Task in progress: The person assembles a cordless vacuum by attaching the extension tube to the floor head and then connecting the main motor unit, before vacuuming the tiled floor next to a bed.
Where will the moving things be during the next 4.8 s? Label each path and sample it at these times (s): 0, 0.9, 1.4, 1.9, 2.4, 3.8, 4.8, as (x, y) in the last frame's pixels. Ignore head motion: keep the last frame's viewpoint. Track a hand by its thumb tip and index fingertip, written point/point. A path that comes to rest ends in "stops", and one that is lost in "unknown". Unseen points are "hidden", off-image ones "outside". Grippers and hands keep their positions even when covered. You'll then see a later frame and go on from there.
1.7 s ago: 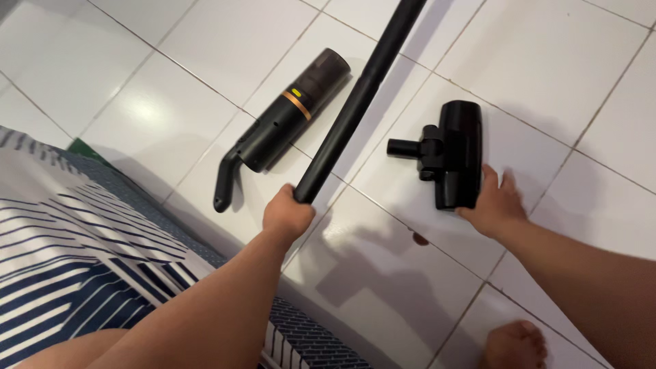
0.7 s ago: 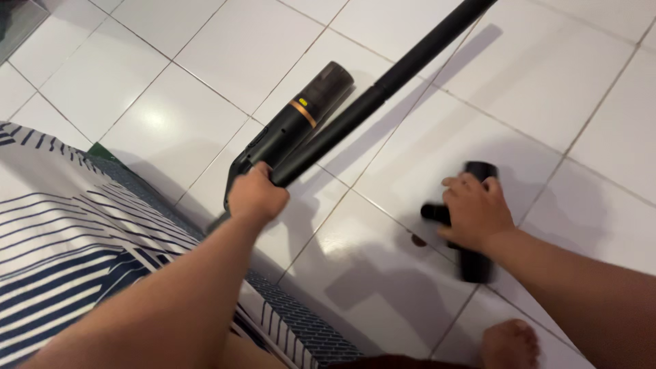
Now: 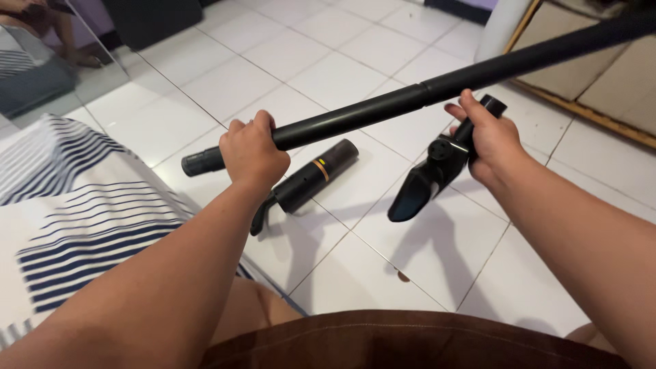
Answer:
black extension tube: (425, 93) (534, 59) (578, 52) (567, 19) outside outside (552, 58)
black vacuum floor head: (433, 176) (496, 147) (504, 136) (503, 164) (490, 211) (494, 256) (475, 147)
left hand: (267, 151)/(272, 135) (286, 153)/(277, 133) (286, 165)/(286, 149) (294, 163)/(287, 149) (350, 13)/(345, 28) outside/(380, 16) (264, 117)/(262, 109)
right hand: (465, 91)/(459, 101) (588, 33)/(572, 52) (628, 14)/(598, 40) (622, 20)/(602, 45) (501, 114)/(539, 88) (426, 183)/(440, 163) (596, 35)/(559, 61)

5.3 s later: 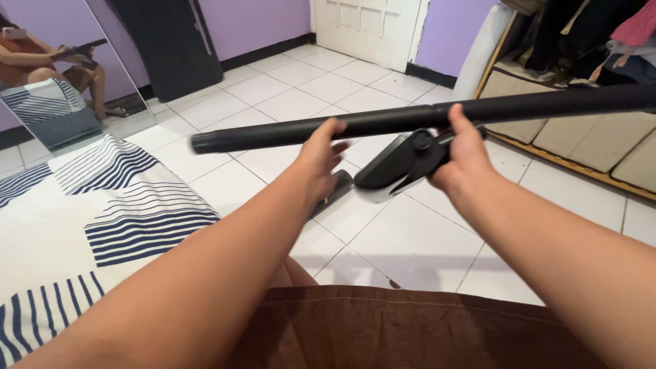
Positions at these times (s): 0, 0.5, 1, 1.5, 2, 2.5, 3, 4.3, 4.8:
black extension tube: (433, 116) (332, 103) (233, 121) (181, 51) (187, 31) (177, 52) (154, 43) (149, 81) (170, 23)
black vacuum floor head: (400, 164) (426, 179) (400, 206) (475, 219) (481, 224) (473, 222) (456, 211) (477, 187) (470, 223)
left hand: (339, 126)/(341, 132) (255, 83)/(272, 93) (316, 86)/(297, 103) (284, 74)/(244, 80) (294, 64)/(252, 66) (275, 75)/(242, 79) (258, 68)/(224, 72) (264, 85)/(263, 95) (275, 51)/(273, 62)
right hand: (459, 102)/(444, 114) (485, 118)/(468, 126) (420, 119)/(418, 127) (414, 179)/(422, 170) (409, 190)/(408, 136) (393, 195)/(401, 140) (403, 186)/(410, 159) (417, 175)/(417, 160) (405, 200)/(412, 193)

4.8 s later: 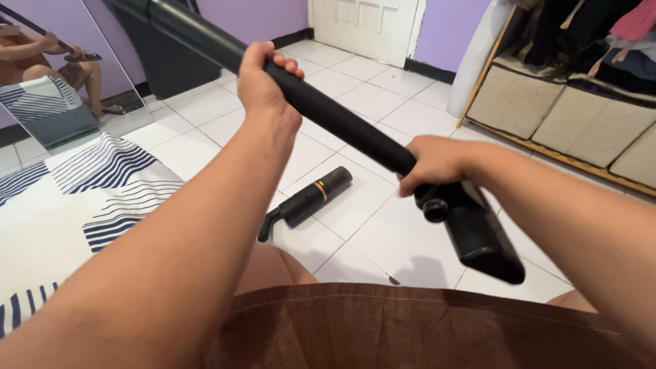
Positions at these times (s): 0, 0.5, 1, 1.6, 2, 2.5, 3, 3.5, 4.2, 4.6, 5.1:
black extension tube: (159, 12) (165, 54) (197, 43) (296, 91) (281, 117) (285, 98) (290, 117) (293, 139) (328, 121) (322, 116) (428, 61)
black vacuum floor head: (467, 217) (484, 220) (517, 204) (604, 158) (588, 151) (590, 195) (603, 169) (599, 141) outside outside hidden
left hand: (269, 42)/(268, 54) (272, 75)/(279, 87) (301, 62)/(301, 71) (381, 81)/(354, 89) (396, 158)/(394, 139) (403, 126)/(405, 127) (407, 150)/(406, 146) (416, 151)/(420, 144) (444, 142)/(451, 126) (380, 140)/(380, 126) (415, 95)/(398, 92)
right hand: (402, 194)/(409, 187) (419, 183)/(424, 177) (442, 178)/(454, 167) (516, 141)/(523, 144) (502, 148)/(505, 157) (506, 171)/(511, 161) (521, 169)/(517, 162) (505, 175)/(508, 136) (512, 101)/(486, 115) (552, 106)/(500, 126) (469, 127)/(449, 153)

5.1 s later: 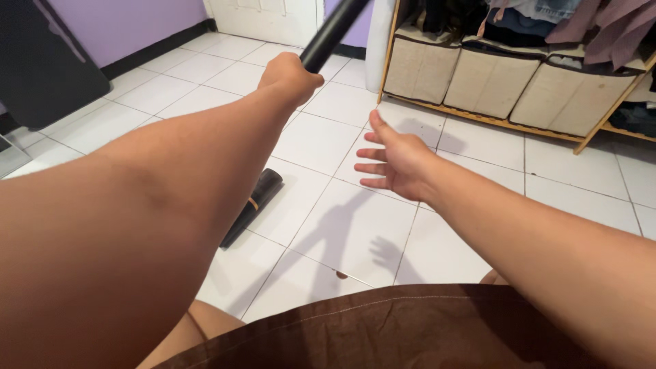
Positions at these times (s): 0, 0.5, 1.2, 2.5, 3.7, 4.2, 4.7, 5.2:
black extension tube: (323, 43) (287, 137) (275, 130) (315, 163) (323, 164) (330, 152) (359, 121) (424, 129)
black vacuum floor head: hidden hidden outside (245, 130) hidden (271, 103) (326, 67) (408, 89)
black vacuum motor unit with orange ring: (249, 210) (249, 210) (249, 210) (249, 210) (227, 145) (222, 143) (241, 126) (277, 133)
left hand: (318, 82)/(300, 82) (266, 74)/(258, 80) (239, 94)/(247, 105) (197, 273)/(191, 278) (218, 265)/(224, 276) (224, 248)/(222, 239) (177, 203)/(179, 188) (150, 190)/(155, 170)
right hand: (375, 110)/(366, 137) (348, 128)/(364, 134) (350, 179)/(352, 156) (356, 212)/(369, 212) (354, 215)/(363, 218) (355, 199)/(361, 202) (351, 128)/(357, 150) (414, 74)/(401, 112)

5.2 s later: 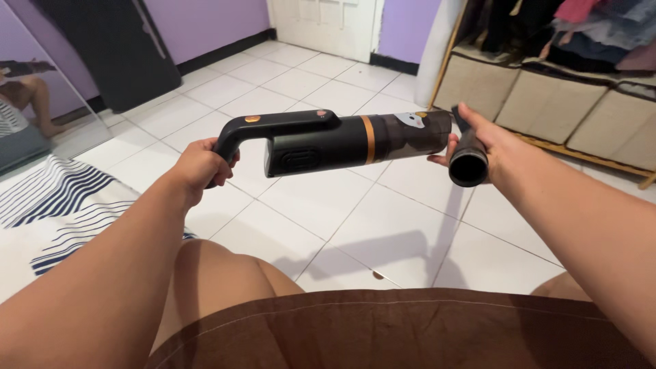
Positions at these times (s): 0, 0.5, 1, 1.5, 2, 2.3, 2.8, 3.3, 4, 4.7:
black extension tube: (467, 152) (534, 188) (535, 197) (516, 186) (492, 167) (491, 145) (494, 153) (474, 153) (444, 171) (442, 167)
black vacuum floor head: (456, 114) (471, 110) (491, 105) (469, 97) (492, 135) hidden hidden hidden hidden hidden
black vacuum motor unit with orange ring: (338, 140) (377, 138) (376, 135) (356, 118) (293, 116) (271, 124) (273, 113) (265, 130) (248, 138) (263, 112)
left hand: (229, 175)/(235, 159) (262, 143)/(273, 130) (283, 104)/(293, 134) (376, 120)/(351, 117) (315, 108)/(285, 118) (290, 118)/(278, 128) (286, 118)/(306, 108) (278, 135)/(294, 124) (262, 142)/(276, 132) (276, 117)/(294, 106)
right hand: (463, 101)/(447, 134) (506, 124)/(480, 155) (518, 135)/(493, 166) (499, 119)/(472, 154) (495, 141)/(478, 153) (519, 155)/(501, 152) (529, 164)/(508, 165) (506, 168)/(487, 168) (476, 166)/(455, 184) (469, 165)/(458, 175)

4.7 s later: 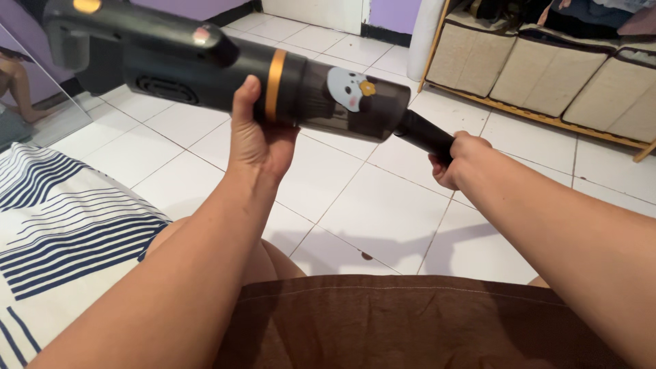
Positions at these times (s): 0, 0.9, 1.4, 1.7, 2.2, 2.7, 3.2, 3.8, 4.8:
black extension tube: (430, 137) (401, 140) (389, 142) (394, 138) (393, 158) (393, 168) (389, 160) (389, 163) (389, 157)
black vacuum motor unit with orange ring: (238, 76) (203, 73) (212, 81) (217, 88) (246, 79) (251, 98) (242, 91) (240, 92) (233, 109)
left hand: (250, 79)/(271, 69) (219, 76)/(234, 63) (227, 88)/(228, 70) (243, 94)/(246, 82) (272, 93)/(253, 70) (247, 84)/(242, 84) (253, 76)/(224, 68) (230, 94)/(255, 81) (146, 137)/(235, 95)
right hand: (458, 135)/(446, 146) (390, 158)/(414, 156) (383, 167)/(385, 146) (397, 165)/(399, 149) (394, 181)/(392, 165) (391, 188)/(389, 169) (391, 175)/(385, 157) (392, 186)/(393, 179) (387, 180)/(384, 167)

